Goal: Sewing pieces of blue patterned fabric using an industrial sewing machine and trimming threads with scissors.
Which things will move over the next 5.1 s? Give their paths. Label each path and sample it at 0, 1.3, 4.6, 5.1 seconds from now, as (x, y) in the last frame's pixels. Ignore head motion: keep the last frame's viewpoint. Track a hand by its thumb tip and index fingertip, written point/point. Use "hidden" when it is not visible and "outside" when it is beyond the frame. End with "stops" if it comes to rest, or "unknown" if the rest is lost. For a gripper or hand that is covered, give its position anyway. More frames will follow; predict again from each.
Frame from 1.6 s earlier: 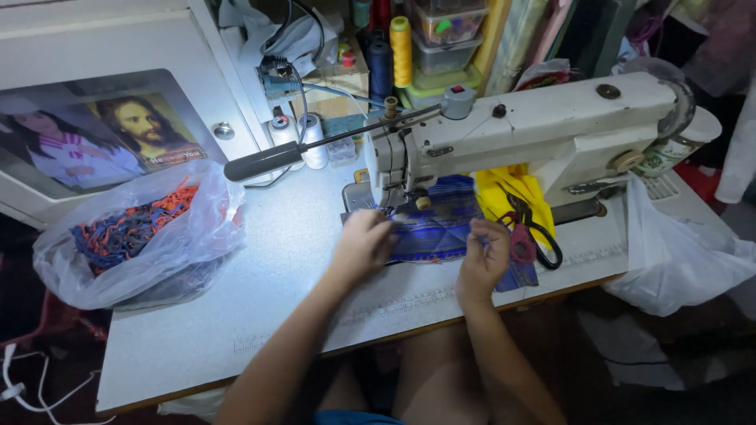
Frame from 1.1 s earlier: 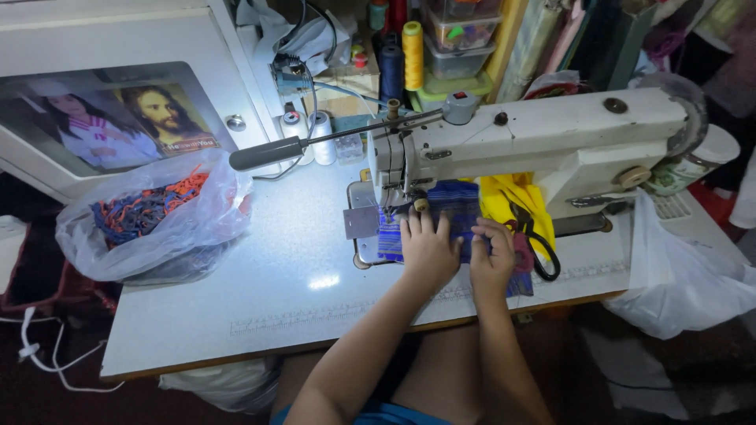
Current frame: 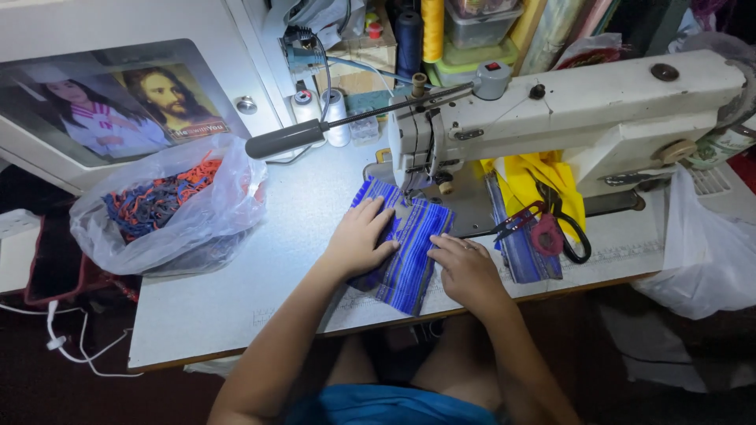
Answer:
left hand: (398, 245)/(393, 210) (405, 241)/(400, 200) (404, 230)/(398, 195) (405, 231)/(398, 195)
right hand: (449, 268)/(431, 258) (426, 246)/(425, 224) unknown

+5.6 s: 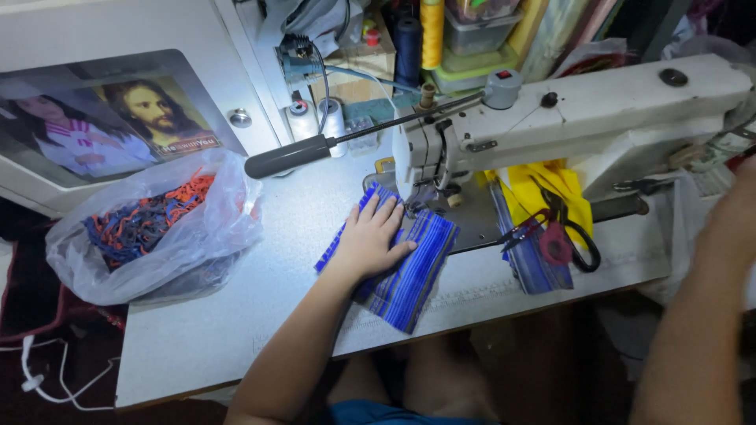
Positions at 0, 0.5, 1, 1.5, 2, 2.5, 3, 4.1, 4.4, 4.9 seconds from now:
left hand: (412, 242)/(401, 203) (434, 325)/(418, 293) (410, 288)/(407, 284) (421, 301)/(411, 289) (414, 282)/(411, 283) (424, 286)/(428, 285) (426, 285)/(433, 281) (425, 289)/(430, 277) (427, 291)/(433, 283) (425, 293)/(430, 275)
right hand: (729, 181)/(730, 159) (449, 286)/(436, 263) (450, 264)/(433, 255) (449, 276)/(440, 280) (457, 275)/(443, 279) (460, 273)/(439, 270) (446, 264)/(445, 270) (458, 265)/(440, 268) (453, 277)/(441, 282) (458, 283)/(440, 285)

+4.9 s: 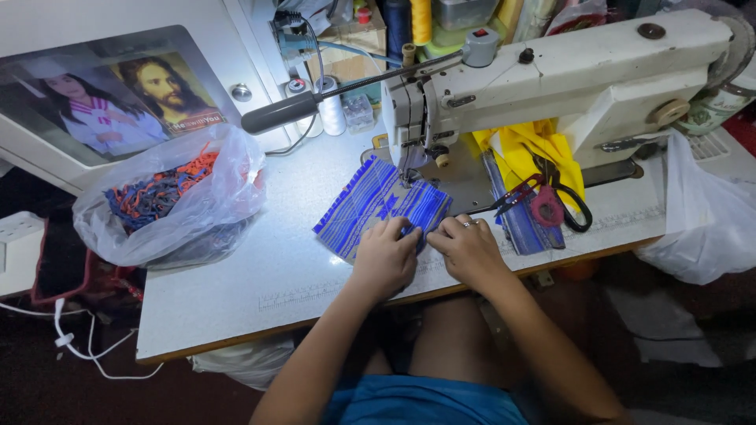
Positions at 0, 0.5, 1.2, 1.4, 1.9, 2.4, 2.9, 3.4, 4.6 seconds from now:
blue patterned fabric piece: (380, 213) (382, 215) (384, 216) (383, 216) (383, 216) (382, 207) (381, 203) (377, 200) (374, 180)
left hand: (414, 248)/(420, 232) (422, 257)/(420, 234) (399, 252)/(404, 218) (400, 255)/(404, 218) (403, 254)/(407, 216) (399, 246)/(403, 209) (399, 242)/(401, 205) (396, 238)/(397, 202) (390, 221)/(393, 183)
right hand: (448, 242)/(431, 245) (447, 245)/(423, 235) (443, 248)/(421, 232) (443, 247)/(422, 233) (439, 247)/(422, 230) (445, 241)/(423, 222) (442, 233)/(420, 218) (441, 227)/(418, 213) (428, 200)/(415, 192)

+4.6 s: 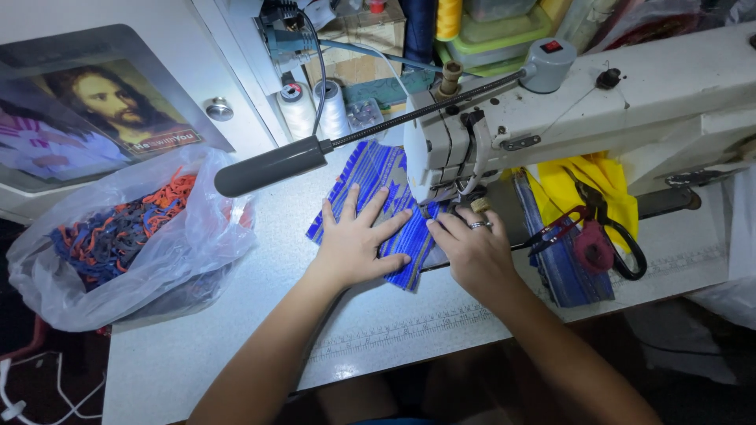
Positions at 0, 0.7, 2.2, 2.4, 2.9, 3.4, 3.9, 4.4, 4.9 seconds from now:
blue patterned fabric piece: (384, 211) (380, 205) (378, 203) (378, 203) (378, 202) (378, 200) (376, 212) (386, 247) (393, 259)
left hand: (404, 262)/(407, 215) (401, 255)/(377, 190) (394, 257)/(409, 229) (393, 255)/(408, 227) (393, 250)/(408, 222) (336, 223)/(354, 200) (329, 241)/(355, 223) (363, 301)/(383, 282) (410, 319)/(418, 292)
right hand: (450, 238)/(433, 226) (446, 236)/(434, 223) (447, 235)/(431, 221) (445, 236)/(431, 220) (445, 235)/(432, 219) (459, 230)/(436, 220) (465, 230)/(442, 221) (472, 223)/(454, 215) (466, 256)/(455, 242)

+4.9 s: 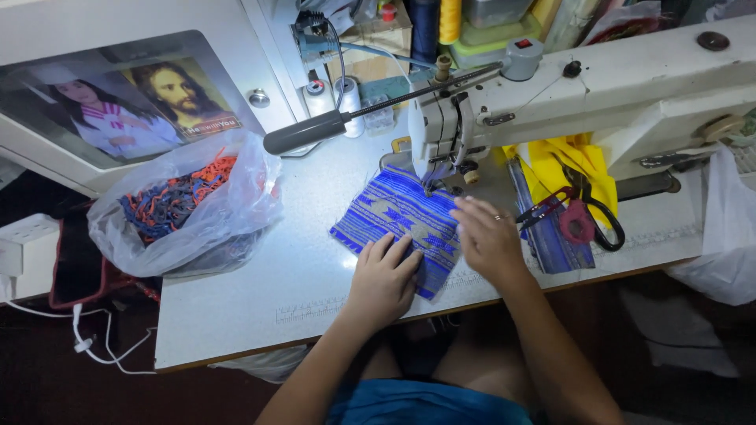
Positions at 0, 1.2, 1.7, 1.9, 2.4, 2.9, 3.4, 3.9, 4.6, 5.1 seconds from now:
blue patterned fabric piece: (399, 228) (406, 230) (406, 227) (403, 221) (396, 206) (390, 189) (388, 186) (389, 183) (384, 177) (382, 174)
left hand: (413, 278)/(420, 255) (410, 277)/(419, 239) (408, 275)/(417, 236) (408, 269)/(416, 231) (408, 252)/(413, 214) (404, 230)/(407, 197) (410, 232)/(405, 194) (409, 230)/(406, 192) (405, 219)/(402, 182) (406, 214)/(400, 178)
right hand: (462, 226)/(453, 214) (444, 276)/(437, 260) (442, 274)/(436, 257) (441, 269)/(435, 252) (442, 253)/(434, 231) (441, 237)/(429, 214) (438, 235)/(430, 220) (435, 234)/(430, 219) (436, 227)/(429, 208) (435, 223)/(430, 205)

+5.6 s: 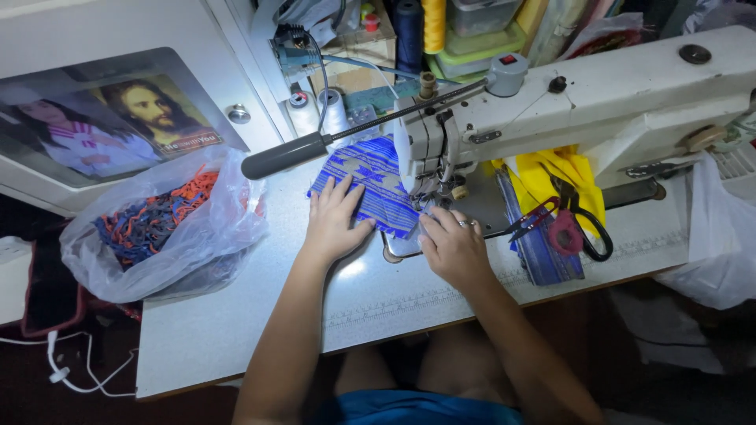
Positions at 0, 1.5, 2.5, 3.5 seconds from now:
left hand: (373, 224)/(362, 186) (331, 194)/(330, 176) (313, 188)/(321, 171) (346, 204)/(350, 189)
right hand: (424, 236)/(421, 219) (434, 232)/(427, 218) (437, 227)/(427, 215) (438, 222)/(429, 209)

